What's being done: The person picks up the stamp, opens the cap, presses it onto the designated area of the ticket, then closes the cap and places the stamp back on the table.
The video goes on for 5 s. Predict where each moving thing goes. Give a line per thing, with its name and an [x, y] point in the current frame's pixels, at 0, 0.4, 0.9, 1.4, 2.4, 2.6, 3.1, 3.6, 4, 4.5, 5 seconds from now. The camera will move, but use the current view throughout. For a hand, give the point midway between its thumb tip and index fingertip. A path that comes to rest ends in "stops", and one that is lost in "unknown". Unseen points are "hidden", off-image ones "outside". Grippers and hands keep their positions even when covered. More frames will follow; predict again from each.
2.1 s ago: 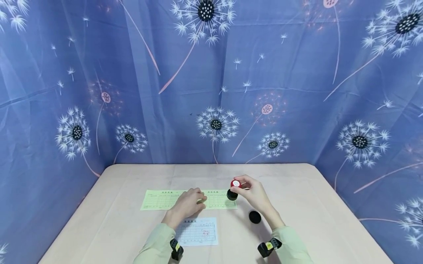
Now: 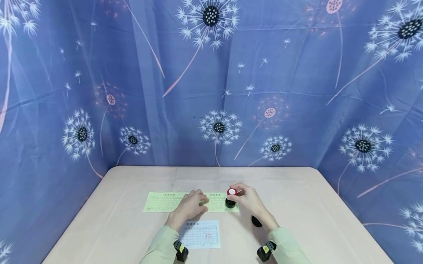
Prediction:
right hand: [231, 192] [231, 192] [231, 194] [231, 193] [231, 194] [231, 194] [232, 194] [231, 194] [230, 191] [233, 187] [237, 186]

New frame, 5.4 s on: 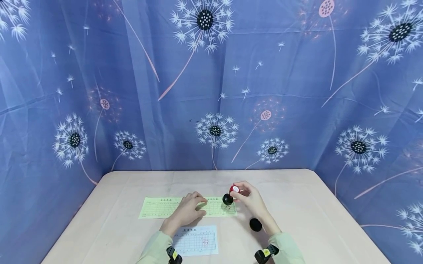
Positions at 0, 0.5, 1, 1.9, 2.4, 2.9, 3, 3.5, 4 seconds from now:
left hand: [209, 207] [202, 200] [185, 203] [164, 206] [162, 208] stops

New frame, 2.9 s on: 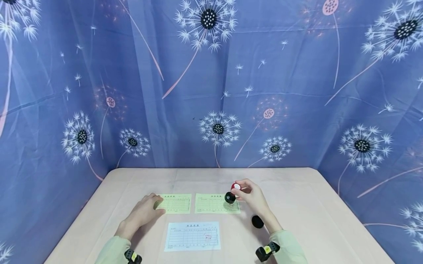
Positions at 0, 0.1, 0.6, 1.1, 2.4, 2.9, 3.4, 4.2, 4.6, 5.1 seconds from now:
red and black stamp: [233, 193] [232, 193] [228, 191] [227, 191] [218, 192] [214, 192] [210, 192] [199, 192] [194, 195] [190, 198]
right hand: [235, 187] [235, 187] [231, 186] [229, 185] [221, 186] [215, 186] [211, 186] [201, 185] [194, 190] [190, 192]

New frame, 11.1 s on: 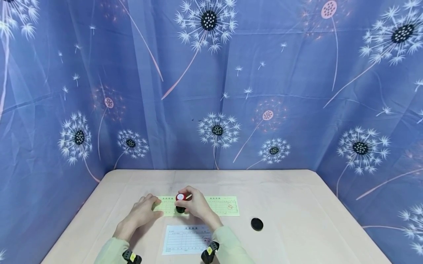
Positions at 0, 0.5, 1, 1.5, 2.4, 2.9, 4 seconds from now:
red and black stamp: [180, 203] [180, 203] [181, 200] [188, 198] [201, 198] [207, 192] [220, 185]
right hand: [179, 199] [178, 199] [179, 195] [187, 192] [201, 192] [207, 186] [222, 179]

